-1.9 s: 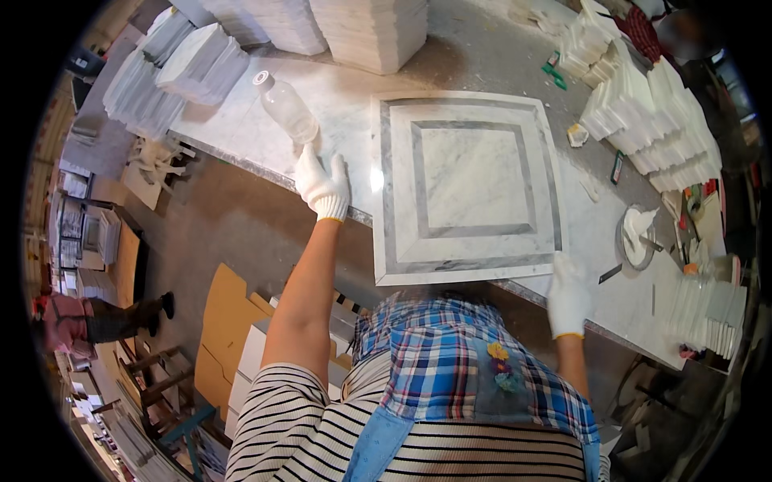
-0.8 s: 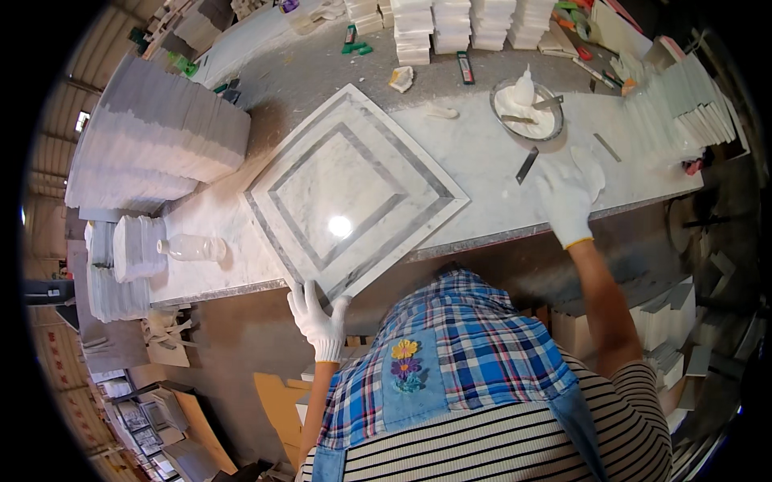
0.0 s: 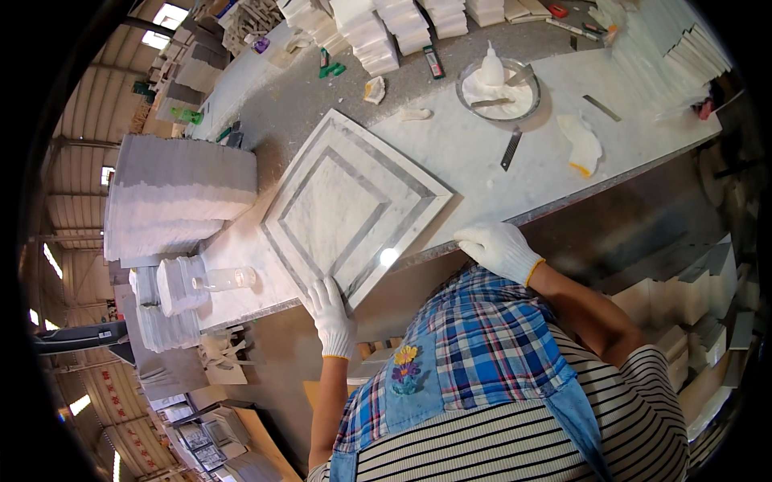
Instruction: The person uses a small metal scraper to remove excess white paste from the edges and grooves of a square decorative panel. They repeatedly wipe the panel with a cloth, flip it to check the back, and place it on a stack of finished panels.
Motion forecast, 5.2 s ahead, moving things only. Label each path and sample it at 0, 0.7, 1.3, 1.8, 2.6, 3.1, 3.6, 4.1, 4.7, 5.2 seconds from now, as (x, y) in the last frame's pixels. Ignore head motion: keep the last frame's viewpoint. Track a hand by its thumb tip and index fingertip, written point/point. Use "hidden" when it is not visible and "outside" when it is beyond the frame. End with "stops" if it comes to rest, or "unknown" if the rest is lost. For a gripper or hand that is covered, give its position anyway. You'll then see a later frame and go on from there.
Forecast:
small steel scraper blade: (491, 102) (491, 102) (487, 101) (453, 194) (441, 218) (441, 219) (439, 220) (438, 218) (464, 162) (499, 111)
left hand: (342, 307)/(325, 277) (337, 307)/(322, 278) (370, 301)/(354, 277) (430, 239)/(404, 225) (435, 225)/(403, 207) (432, 224)/(401, 207) (432, 224)/(402, 208) (432, 225)/(401, 208) (436, 224)/(421, 210) (445, 281)/(437, 269)
right hand: (465, 243)/(462, 236) (510, 124)/(509, 112) (507, 100)/(502, 92) (478, 198)/(470, 190) (472, 228)/(460, 218) (469, 230)/(457, 221) (468, 230)/(456, 221) (467, 230)/(456, 219) (484, 168)/(486, 161) (521, 119)/(521, 112)

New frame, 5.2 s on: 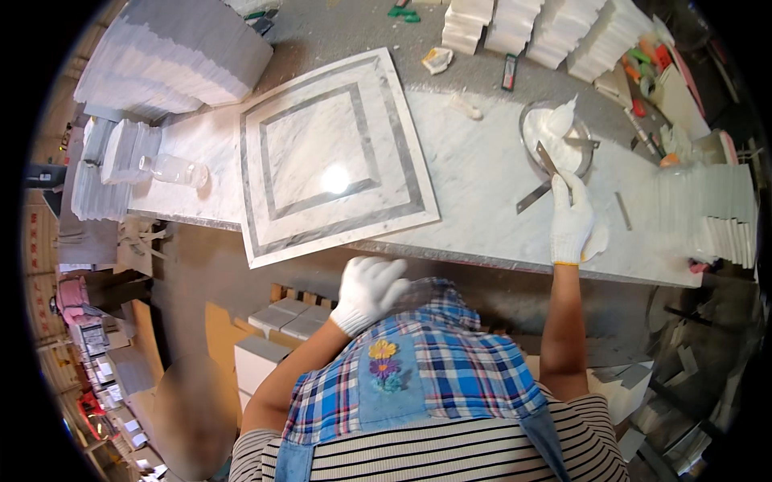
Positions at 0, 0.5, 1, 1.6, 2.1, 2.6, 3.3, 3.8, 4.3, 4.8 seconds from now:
square marble panel with grey inlay: (320, 153) (320, 153) (320, 153) (323, 148) (333, 152) (302, 141) outside outside stops
brown backing board: hidden hidden hidden hidden hidden hidden (198, 64) (204, 47) stops
small steel scraper blade: (546, 159) (570, 147) stops
left hand: (405, 284)/(401, 267) (279, 278)/(278, 275) (274, 264)/(253, 239) (279, 249)/(278, 223) (296, 258)/(297, 233) (260, 253)/(258, 238) (146, 79)/(172, 46) (161, 43)/(178, 28) (156, 23)/(180, 25) (159, 20)/(181, 25)
right hand: (561, 180)/(562, 172) (576, 157)/(584, 148) (385, 265)/(383, 258) (356, 229)/(350, 246) (367, 231)/(367, 247) (346, 214)/(346, 230) outside (217, 1)/outside outside outside

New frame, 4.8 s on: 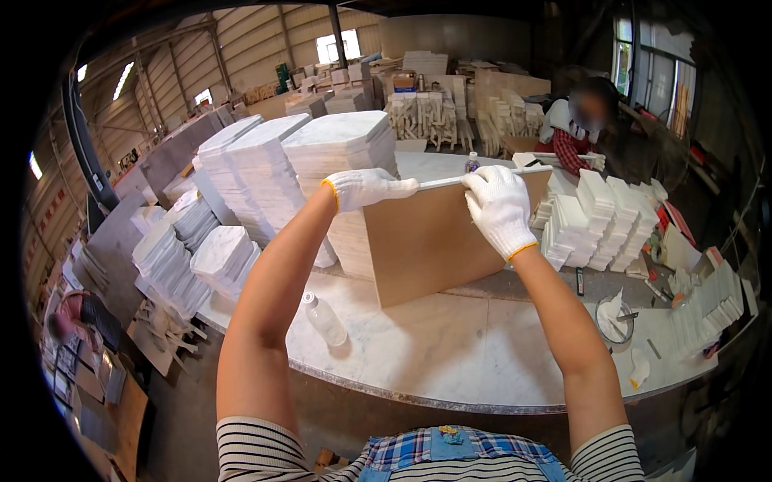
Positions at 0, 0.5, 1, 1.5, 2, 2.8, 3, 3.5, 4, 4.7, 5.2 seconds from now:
square marble panel with grey inlay: (446, 182) (447, 184) (450, 184) (473, 182) (480, 183) (455, 204) (451, 219) (448, 237) (474, 250) (503, 284) (513, 315)
brown backing board: (446, 237) (447, 240) (448, 240) (447, 241) (453, 238) (447, 253) (456, 266) (611, 271) (732, 283) (735, 254) (698, 274)
left hand: (415, 187)/(397, 195) (419, 191)/(401, 197) (421, 193)/(401, 197) (421, 197)/(399, 200) (420, 198)/(403, 206) (415, 198)/(402, 206) (409, 204)/(396, 204) (401, 228)/(397, 216) (408, 252)/(398, 241) (424, 326)/(426, 313) (435, 374)/(442, 358)
right hand: (470, 194)/(469, 184) (472, 196)/(473, 186) (470, 213)/(466, 189) (507, 194)/(515, 174) (545, 185)/(547, 175) (559, 189)/(554, 185) (570, 221)/(561, 209) (717, 278)/(717, 263) unknown

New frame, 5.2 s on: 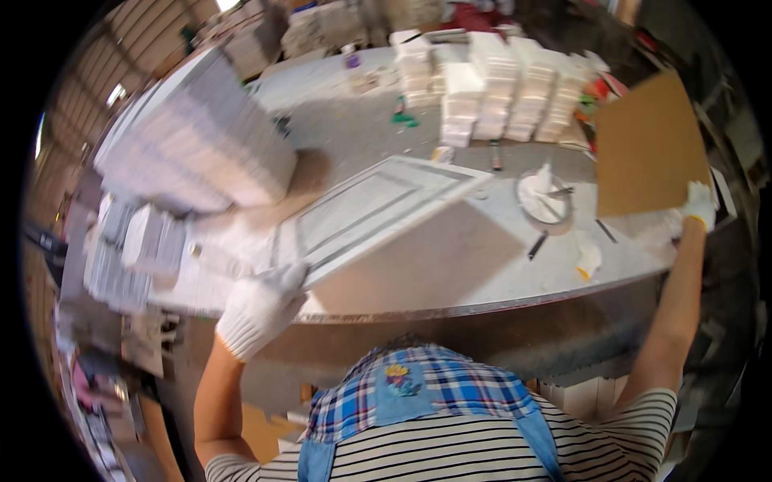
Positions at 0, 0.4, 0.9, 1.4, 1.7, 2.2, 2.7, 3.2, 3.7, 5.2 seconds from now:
square marble panel with grey inlay: (368, 211) (368, 247) (371, 245) (372, 247) (374, 247) (373, 246) (372, 252) (374, 244) (363, 239) (449, 263)
brown backing board: (649, 147) (649, 165) (649, 187) stops
dark metal scraper blade: (538, 245) (538, 245) (538, 245) (538, 245) (535, 246) (505, 283) (495, 299) (479, 292) hidden (534, 308)
left hand: (297, 296)/(297, 277) (346, 342)/(349, 322) (362, 345)/(361, 327) (368, 354)/(363, 328) (371, 346)/(365, 325) (375, 330)/(372, 315) (341, 279)/(337, 265) (332, 211)/(320, 195) (331, 206)/(316, 194) (519, 284)/(524, 258)
right hand: (698, 194)/(697, 181) (705, 197)/(707, 192) (697, 200)/(700, 209) (568, 223)/(572, 219) (522, 263)/(526, 258) (490, 303)/(496, 293) (484, 313)/(505, 301) (477, 302)/(483, 300) (421, 338)/(423, 339) (524, 312)/(515, 305)

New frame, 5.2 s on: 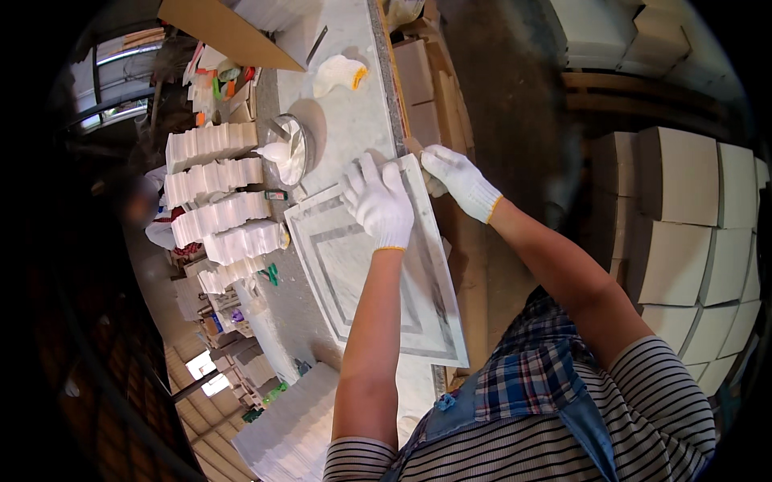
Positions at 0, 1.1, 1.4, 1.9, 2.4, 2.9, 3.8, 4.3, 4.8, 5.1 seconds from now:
dark metal scraper blade: (414, 147) (417, 154) (415, 148) (411, 144) (413, 148) (416, 156) (417, 169) (413, 155) (425, 207) (429, 226)
right hand: (426, 155)/(419, 168) (425, 163)/(430, 184) (421, 158)/(423, 177) (420, 153)/(415, 170) (419, 156)/(423, 176) (423, 166)/(430, 185) (425, 177)/(425, 193) (421, 165)/(418, 178) (432, 214)/(433, 227) (438, 235)/(438, 248)

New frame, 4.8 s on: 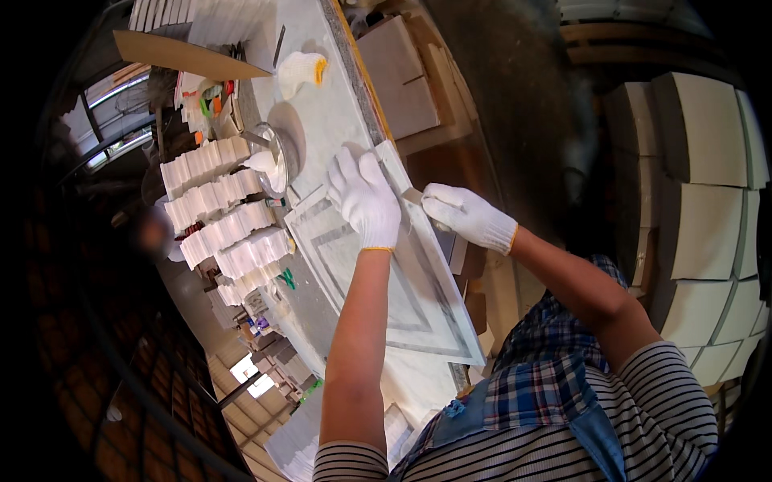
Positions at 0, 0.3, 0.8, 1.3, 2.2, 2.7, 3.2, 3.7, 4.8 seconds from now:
square marble panel with grey inlay: (372, 259) (373, 261) (374, 271) (374, 274) (380, 276) (380, 271) (381, 269) (365, 297) (397, 290)
dark metal scraper blade: (414, 196) (422, 216) (440, 245) (420, 193) (461, 309) (477, 339) (500, 256) (419, 280) hidden
left hand: (367, 158)/(343, 150) (364, 155)/(342, 147) (372, 188)/(349, 169) (400, 237)/(369, 217) (395, 242)/(367, 221) (393, 229)/(362, 207) (395, 227)/(368, 207) (411, 326)/(405, 302) (362, 320)/(374, 315)
right hand: (422, 203)/(428, 216) (433, 226)/(437, 239) (450, 252)/(454, 260) (429, 202)/(430, 219) (469, 316)/(468, 320) (484, 357)/(482, 354) (518, 270)/(516, 263) (441, 283)/(443, 272) (470, 238)/(484, 232)

